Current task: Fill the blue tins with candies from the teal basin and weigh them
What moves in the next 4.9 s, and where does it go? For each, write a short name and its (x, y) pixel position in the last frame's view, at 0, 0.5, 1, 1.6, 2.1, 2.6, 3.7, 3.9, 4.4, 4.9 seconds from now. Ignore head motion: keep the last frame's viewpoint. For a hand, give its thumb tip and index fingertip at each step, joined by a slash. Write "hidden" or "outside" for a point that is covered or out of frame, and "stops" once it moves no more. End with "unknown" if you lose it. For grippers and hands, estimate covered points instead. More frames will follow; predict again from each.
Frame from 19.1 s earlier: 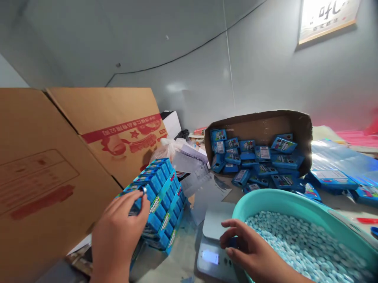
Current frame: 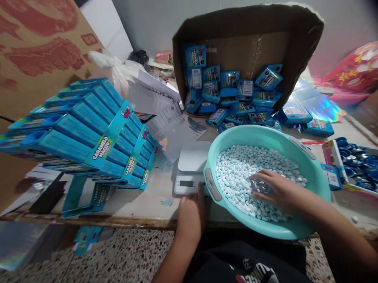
blue candy tin: (217, 117) (217, 117) (217, 117) (220, 115) (248, 134) (240, 138) (235, 137) (233, 136) stops
small clear scoop cup: (260, 187) (260, 187) (257, 185) (257, 180) hidden hidden (229, 167) (235, 161) (236, 151) hidden
left hand: (200, 200)/(204, 188) (201, 199)/(203, 189) (206, 129)/(203, 117) (219, 120)/(218, 108) (251, 141)/(243, 120) (242, 144)/(236, 135) (239, 142)/(232, 131) (239, 140)/(229, 129) (241, 139)/(226, 128) (242, 139)/(227, 127)
right hand: (253, 194)/(248, 181) (254, 194)/(248, 181) (253, 207)/(249, 182) (257, 186)/(248, 175) (245, 174)/(236, 161) (228, 166)/(224, 164) (225, 180)/(226, 174) (232, 176)/(227, 164) (232, 158)/(233, 158) (242, 150)/(246, 150)

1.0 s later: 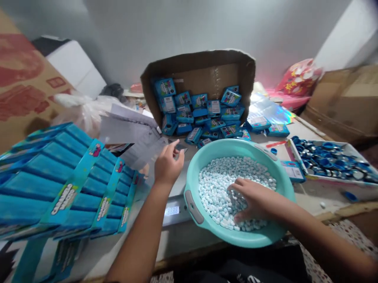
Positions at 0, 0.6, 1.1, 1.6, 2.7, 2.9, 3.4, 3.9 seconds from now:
blue candy tin: (194, 135) (196, 135) (217, 151) (212, 155) (209, 154) (207, 154) (203, 153) (204, 154)
small clear scoop cup: (237, 197) (235, 191) hidden hidden (209, 184) (214, 176) (214, 166) hidden
left hand: (181, 152)/(177, 141) (194, 140)/(192, 129) (219, 159)/(210, 140) (214, 161)/(208, 153) (212, 159)/(204, 150) (211, 157)/(202, 148) (212, 156)/(199, 148) (212, 157)/(199, 147)
right hand: (237, 220)/(231, 194) (236, 197)/(227, 188) (226, 187)/(217, 175) (209, 183)/(207, 181) (207, 199)/(208, 191) (213, 193)/(208, 181) (211, 175)/(213, 174) (219, 164)/(223, 163)

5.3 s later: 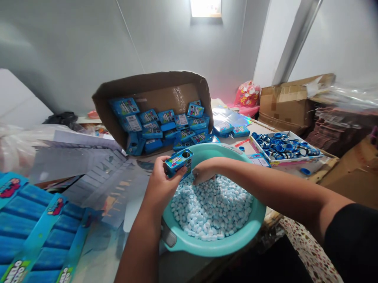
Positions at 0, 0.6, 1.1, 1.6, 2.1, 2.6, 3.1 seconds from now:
blue candy tin: (178, 165) (175, 164) stops
small clear scoop cup: (196, 175) (192, 179) (192, 172) (189, 175) stops
left hand: (186, 167)/(173, 159) (182, 163)/(170, 156) (178, 161)/(164, 156) (177, 161)/(163, 157) (179, 162)/(165, 157) stops
right hand: (194, 188)/(198, 185) (189, 194)/(196, 190) (186, 182)/(191, 179) (189, 190)/(186, 174) (186, 190)/(188, 183) (183, 188)/(188, 188) (180, 187)/(187, 189)

